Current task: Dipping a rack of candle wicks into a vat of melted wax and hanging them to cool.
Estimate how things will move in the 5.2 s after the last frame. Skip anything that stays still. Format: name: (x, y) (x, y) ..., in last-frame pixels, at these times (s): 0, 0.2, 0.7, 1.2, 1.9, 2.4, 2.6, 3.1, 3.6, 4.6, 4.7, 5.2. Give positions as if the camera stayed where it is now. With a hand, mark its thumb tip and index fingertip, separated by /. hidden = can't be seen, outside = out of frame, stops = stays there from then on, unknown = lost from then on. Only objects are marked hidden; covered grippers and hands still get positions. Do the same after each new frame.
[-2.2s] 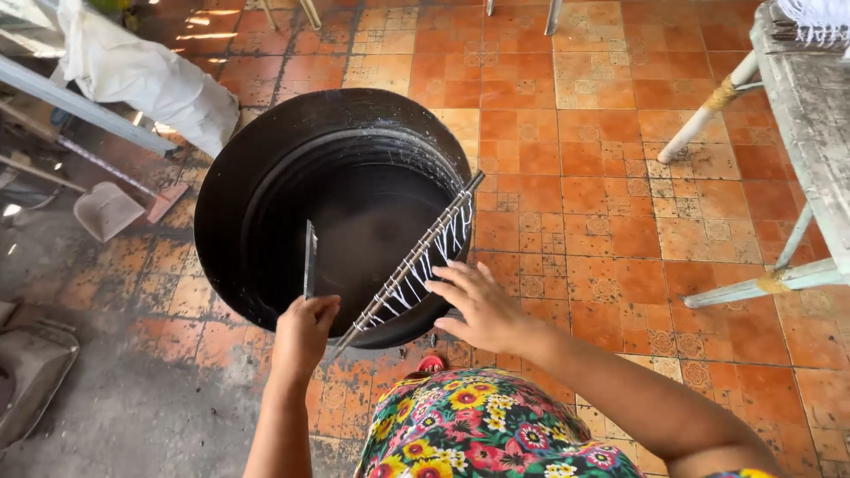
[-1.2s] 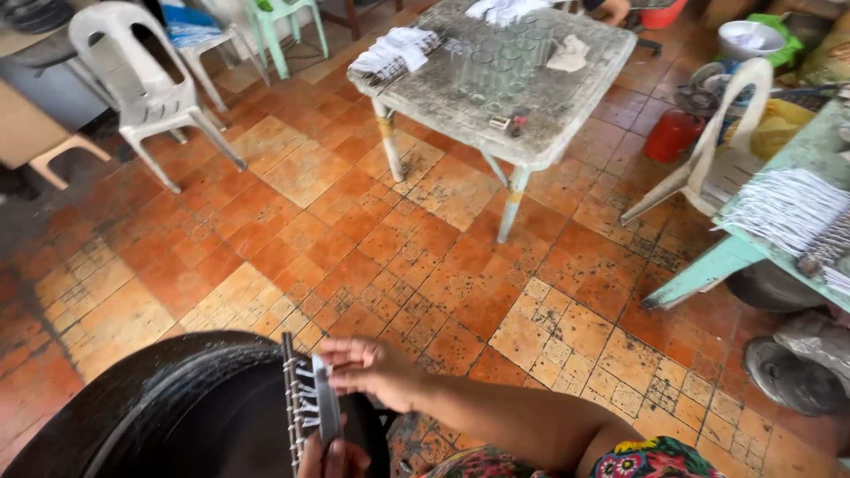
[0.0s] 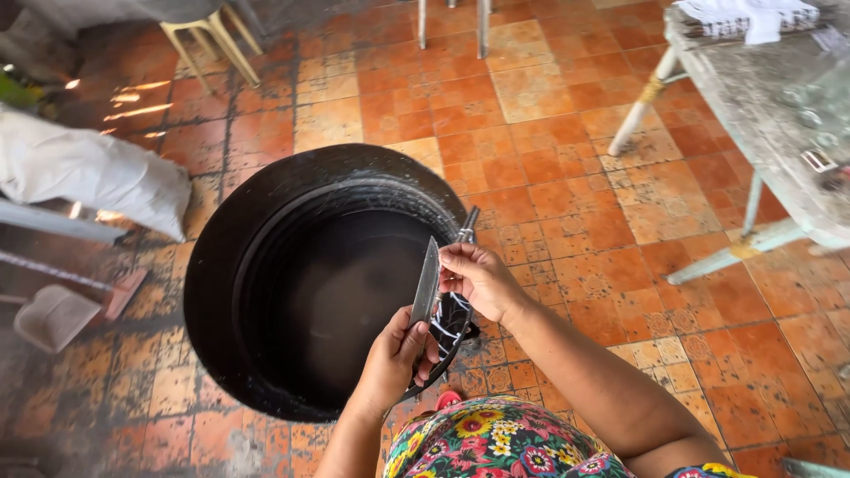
knife with steel blade: (424, 292) (379, 307) (336, 323) (293, 327) (346, 340) (354, 340) (357, 348) (355, 353) (335, 345) (404, 313) (403, 312) (392, 302)
thin rod with white wicks: (446, 272) (446, 272) (446, 272) (446, 272) (446, 272) (446, 272) (446, 272) (446, 272) (446, 272) (433, 302) (433, 300) (412, 300)
thin rod with white wicks: (450, 275) (450, 275) (450, 275) (450, 275) (450, 275) (450, 275) (450, 275) (450, 275) (450, 275) (450, 275) (450, 275) (435, 315)
left hand: (423, 325)/(433, 326) (383, 340)/(396, 328) (342, 355)/(355, 338) (304, 351)/(313, 329) (350, 368)/(363, 344) (348, 369)/(337, 349) (353, 371)/(340, 348) (365, 377)/(344, 348) (339, 375)/(319, 354) (420, 330)/(413, 347) (419, 330)/(411, 346) (410, 326)/(392, 343)
right hand: (443, 258)/(438, 257) (397, 249)/(401, 245) (336, 285)/(341, 281) (366, 273)/(350, 261) (354, 302)/(352, 302) (375, 313)/(355, 292) (363, 320)/(358, 309) (357, 329)/(356, 324) (367, 305)/(356, 296) (433, 343)/(417, 317) stops

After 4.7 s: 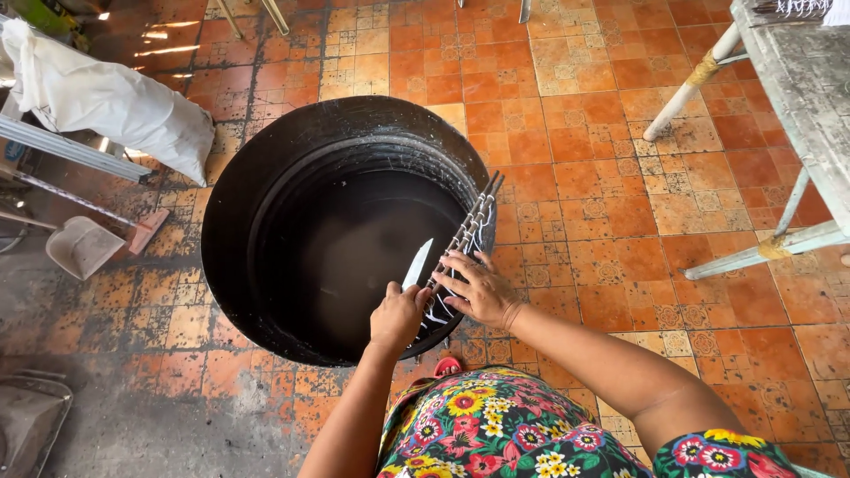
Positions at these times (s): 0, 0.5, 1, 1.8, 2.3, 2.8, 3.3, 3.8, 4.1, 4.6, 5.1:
knife with steel blade: (416, 268) (406, 258) (408, 262) (411, 264) (413, 263) (422, 270) (419, 279) (373, 219) (377, 223) (429, 270) (434, 269)
thin rod with white wicks: (446, 259) (426, 257) (425, 259) (428, 259) (432, 255) (444, 263) (441, 270) (397, 210) (404, 221) (451, 262) (452, 266)
thin rod with white wicks: (453, 263) (446, 275) (445, 277) (443, 273) (445, 270) (449, 267) (445, 273) (401, 214) (408, 225) (456, 265) (457, 268)
left hand: (429, 287)/(420, 303) (421, 283)/(402, 297) (421, 285)/(402, 300) (422, 284)/(404, 302) (423, 283)/(405, 302) (438, 290)/(418, 307) (431, 302)/(412, 309) (386, 250)/(367, 258) (391, 251)/(372, 264) (443, 299)/(425, 308) (448, 295)/(430, 306)
right hand: (443, 301)/(430, 275) (443, 300)/(434, 277) (440, 255)/(432, 243) (427, 252)/(439, 241) (430, 285)/(438, 262) (461, 265)/(449, 255) (446, 264)/(455, 262) (406, 200)/(417, 198) (415, 215)/(422, 213) (464, 266)/(458, 255) (463, 288)/(445, 260)

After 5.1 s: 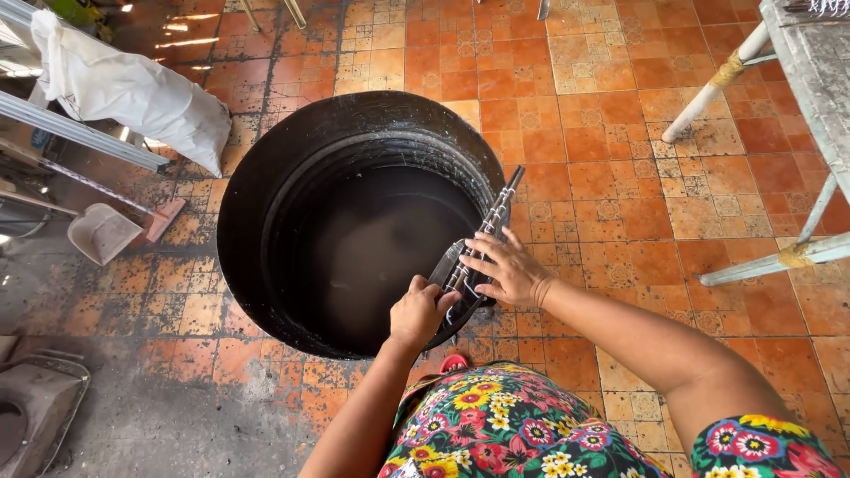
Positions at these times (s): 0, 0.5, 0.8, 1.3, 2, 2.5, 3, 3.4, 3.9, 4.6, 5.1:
knife with steel blade: (445, 267) (421, 251) (336, 204) (154, 131) (27, 48) (266, 122) (372, 127) outside (647, 127) (458, 144) (420, 202)
thin rod with white wicks: (464, 264) (433, 258) (354, 202) (180, 120) (57, 68) (319, 105) (428, 194) (541, 63) (551, 16) (320, 38) (227, 11)
left hand: (459, 293)/(440, 303) (430, 277)/(420, 291) (348, 231)/(337, 245) (176, 154)/(160, 183) (58, 84)/(61, 114) (263, 174)/(244, 187) (362, 174)/(336, 186) (350, 60)/outside (585, 207)/(627, 120) (429, 213)/(442, 133) (406, 255)/(414, 205)
right hand: (474, 287)/(456, 258) (475, 295)/(460, 261) (476, 297)/(460, 263) (478, 291)/(463, 259) (474, 292)/(459, 255) (500, 88)/(485, 40) (638, 130)/(613, 111) (779, 114)/(774, 92) (760, 36)/(764, 14) (503, 54)/(471, 24) (427, 53)/(388, 33)

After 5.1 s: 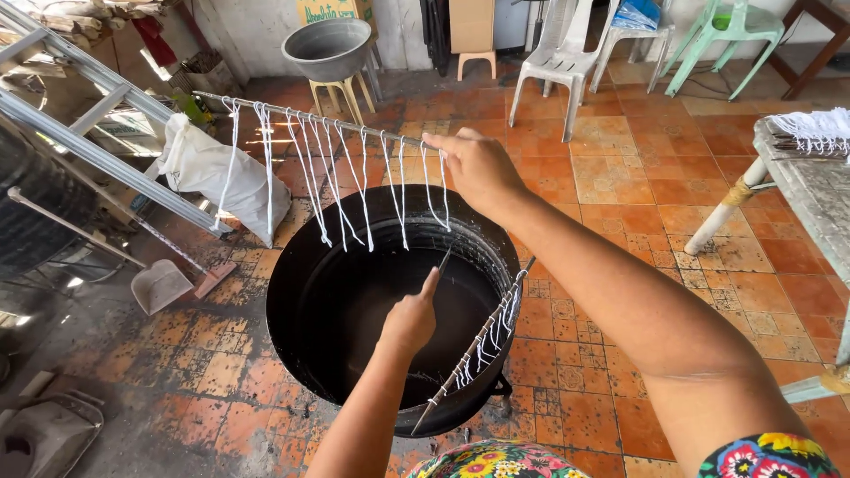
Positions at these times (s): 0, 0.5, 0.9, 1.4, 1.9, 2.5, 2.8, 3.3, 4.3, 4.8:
knife with steel blade: (440, 268) (421, 229) (436, 273) (387, 231) (406, 240) (398, 299) (387, 224) (376, 226) (385, 268) (375, 293)
thin rod with white wicks: (325, 121) (338, 150) (331, 152) (342, 175) (344, 189) (353, 194) (360, 202) (356, 208) (341, 209) (344, 201)
left hand: (423, 312)/(435, 271) (408, 296)/(408, 241) (420, 319)/(431, 278) (371, 296)/(379, 241) (386, 294)/(399, 248) (378, 338)/(392, 302) (370, 288)/(377, 238) (363, 287)/(369, 237) (371, 311)/(380, 270) (358, 339)/(368, 301)
right hand: (453, 154)/(427, 140) (448, 176)/(422, 164) (438, 176)/(425, 163) (445, 194)/(435, 185) (450, 206)/(438, 196) (459, 209)/(450, 200) (466, 215)/(453, 207) (462, 219)/(450, 211) (454, 217)/(443, 211) (461, 210)/(449, 201)

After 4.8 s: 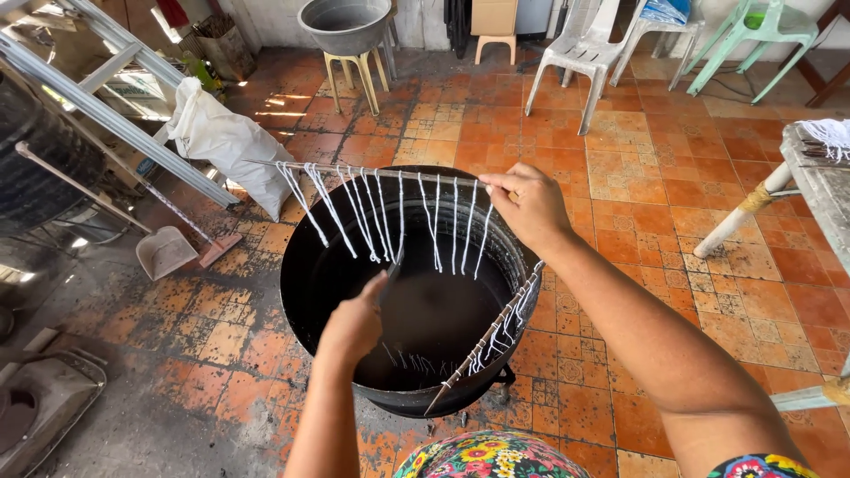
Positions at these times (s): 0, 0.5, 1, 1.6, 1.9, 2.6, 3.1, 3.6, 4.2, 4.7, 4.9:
knife with steel blade: (394, 268) (379, 206) (345, 201) (358, 230) (374, 273) (329, 230) (355, 211) (363, 242) (356, 263) stops
thin rod with white wicks: (372, 171) (380, 187) (382, 185) (381, 182) (379, 173) (385, 169) (391, 170) (392, 168) (390, 169) (393, 164) (394, 158)
left hand: (375, 313)/(386, 276) (361, 267)/(366, 216) (339, 261)/(338, 211) (348, 276)/(352, 239) (360, 309)/(367, 278) (359, 220)/(356, 212) (383, 195)/(366, 192) (396, 248)/(394, 247) (397, 274)/(391, 272) stops
right hand: (492, 189)/(480, 179) (491, 203)/(482, 194) (494, 201)/(484, 193) (500, 198)/(488, 189) (499, 194)/(488, 186) (511, 189)/(499, 181) (515, 190)/(504, 182) (516, 187)/(506, 180) stops

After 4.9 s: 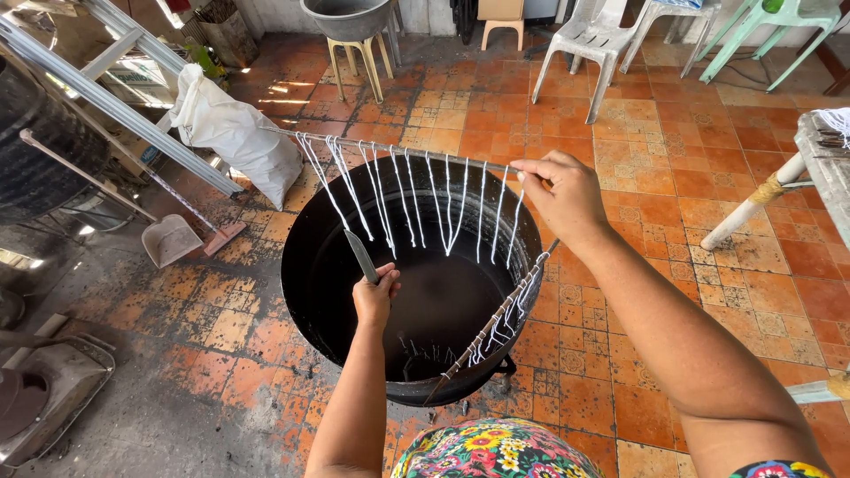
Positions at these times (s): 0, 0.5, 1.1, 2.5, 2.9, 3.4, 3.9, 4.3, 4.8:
knife with steel blade: (363, 259) (307, 195) (315, 169) (323, 166) (348, 208) (368, 282) (335, 199) (352, 229) (352, 273)
thin rod with white wicks: (394, 149) (395, 162) (400, 170) (407, 170) (408, 164) (416, 151) (413, 164) stops
left hand: (397, 269)/(394, 266) (332, 206)/(331, 187) (334, 193)/(335, 163) (335, 188)/(335, 163) (342, 245)/(339, 237) (356, 320)/(351, 295) (323, 227)/(320, 223) (334, 260)/(335, 248) (339, 310)/(339, 296)

